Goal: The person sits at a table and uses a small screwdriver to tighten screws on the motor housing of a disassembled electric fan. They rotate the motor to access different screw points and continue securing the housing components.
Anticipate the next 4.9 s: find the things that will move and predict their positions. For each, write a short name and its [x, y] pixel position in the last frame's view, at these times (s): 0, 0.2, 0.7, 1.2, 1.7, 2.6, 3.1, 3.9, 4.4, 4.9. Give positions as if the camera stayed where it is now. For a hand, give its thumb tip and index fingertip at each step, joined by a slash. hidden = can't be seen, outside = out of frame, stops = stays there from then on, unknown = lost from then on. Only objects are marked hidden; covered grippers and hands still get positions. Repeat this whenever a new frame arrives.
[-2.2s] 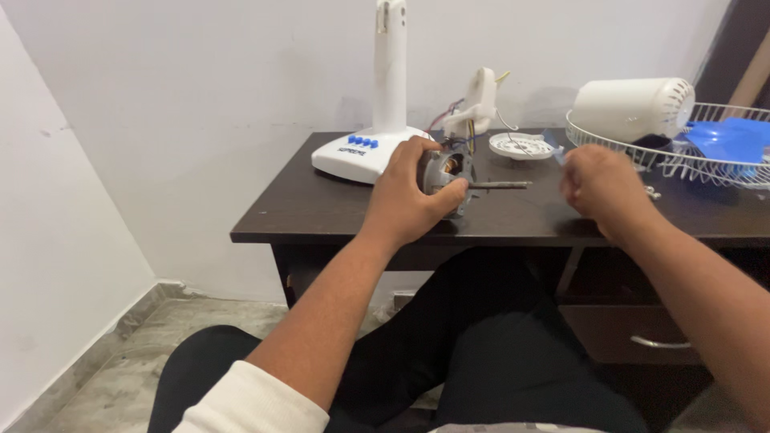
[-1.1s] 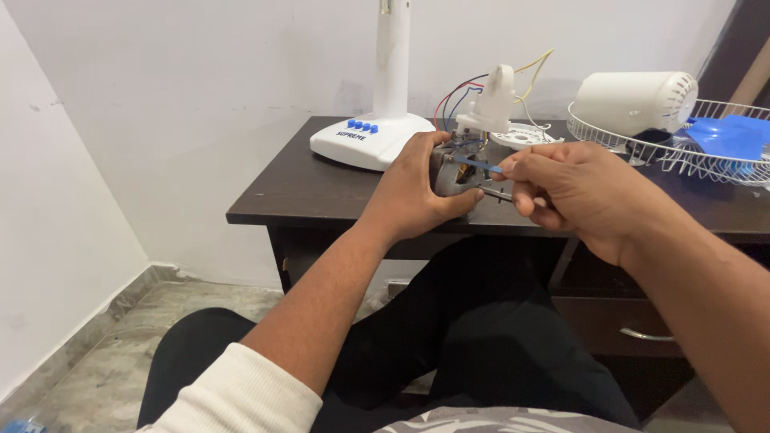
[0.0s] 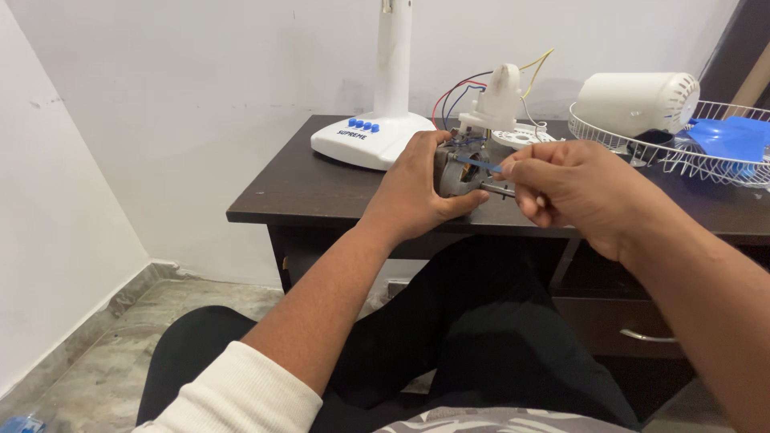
small blue screwdriver: [484, 166] [481, 163] [480, 151] [489, 147] [488, 143] [487, 145] [491, 144] stops
left hand: [490, 201]/[447, 137] [481, 200]/[443, 135] [482, 191]/[431, 133] [483, 190]/[429, 129] [473, 185]/[434, 118] [472, 179]/[431, 120] [471, 179]/[435, 118] [471, 180]/[439, 121] stops
right hand: [504, 162]/[498, 183] [498, 171]/[506, 186] [500, 150]/[503, 165] [513, 152]/[507, 149] [509, 136]/[504, 149] [506, 135]/[497, 149] [499, 151]/[494, 146] [509, 136]/[495, 154] [501, 153]/[490, 160] [511, 149]/[501, 151]

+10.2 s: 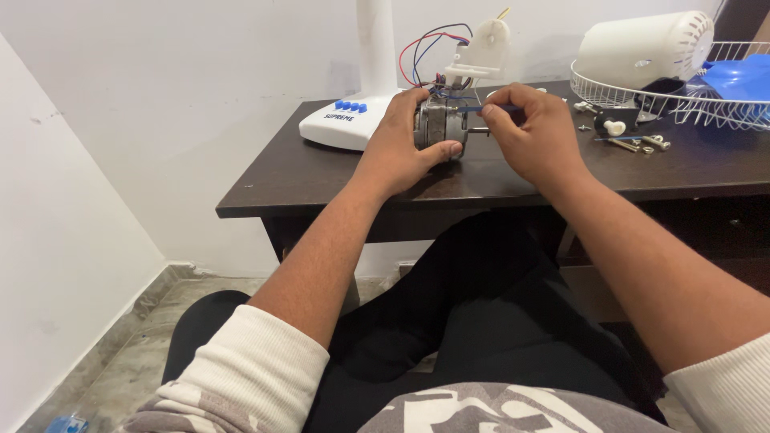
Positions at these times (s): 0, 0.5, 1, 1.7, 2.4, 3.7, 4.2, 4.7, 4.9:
small blue screwdriver: [479, 109] [473, 111] [489, 110] [482, 108] [485, 110] [486, 110] [474, 119] [496, 117] [512, 120]
right hand: [487, 112]/[486, 112] [492, 103]/[484, 112] [487, 116]/[484, 113] [491, 114]/[486, 109] [493, 116]/[486, 114] [490, 116]/[486, 119] [491, 113]/[485, 131] [512, 106]/[509, 111] [526, 108]/[519, 109]

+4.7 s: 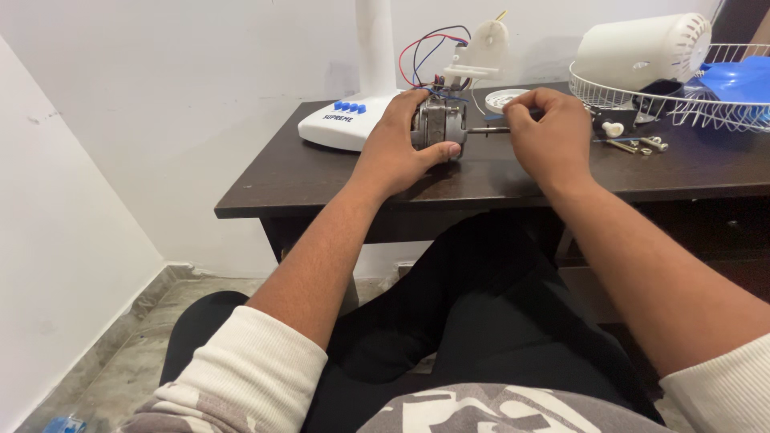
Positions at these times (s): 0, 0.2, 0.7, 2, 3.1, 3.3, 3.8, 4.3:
small blue screwdriver: [496, 117] [511, 120] hidden hidden hidden hidden hidden hidden
right hand: [512, 106]/[509, 111] [526, 108]/[519, 109] [511, 113]/[509, 143] [466, 115]/[464, 109] [458, 120]/[465, 119] [450, 122]/[466, 124] [455, 125]/[462, 115] [452, 125]/[471, 126]

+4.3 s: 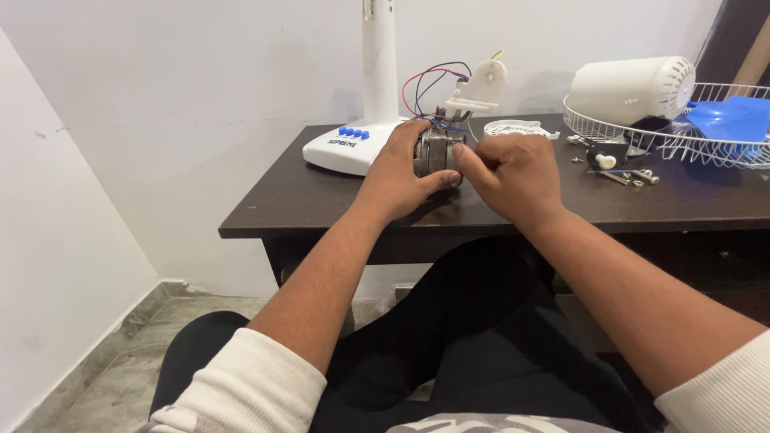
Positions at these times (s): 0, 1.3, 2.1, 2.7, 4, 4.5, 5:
right hand: [455, 154]/[472, 156] [451, 163]/[454, 138] [456, 155]/[464, 152] [464, 144]/[464, 137] [469, 146]/[467, 140] [468, 138]/[469, 138] [465, 139]/[467, 139]

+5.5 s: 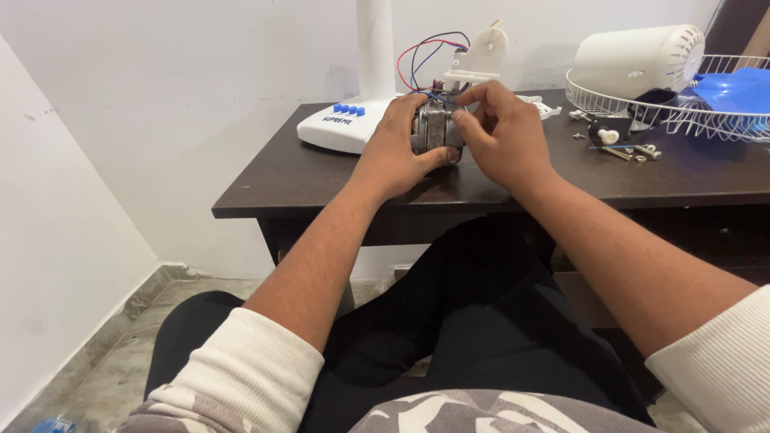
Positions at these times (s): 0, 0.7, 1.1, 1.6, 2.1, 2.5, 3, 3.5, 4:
small blue screwdriver: hidden hidden hidden hidden hidden hidden [499, 156] [500, 155] [499, 191]
small metal screw: [450, 115] [452, 115] [451, 115] [453, 114] [453, 114] [456, 115] [523, 148] stops
right hand: [462, 117]/[464, 109] [464, 117]/[464, 113] [463, 114]/[464, 109] [466, 118]/[467, 111] [466, 118]/[467, 111] [464, 117]/[464, 113] [563, 62]/[544, 88] [508, 171]/[512, 166] [520, 208]/[522, 199]

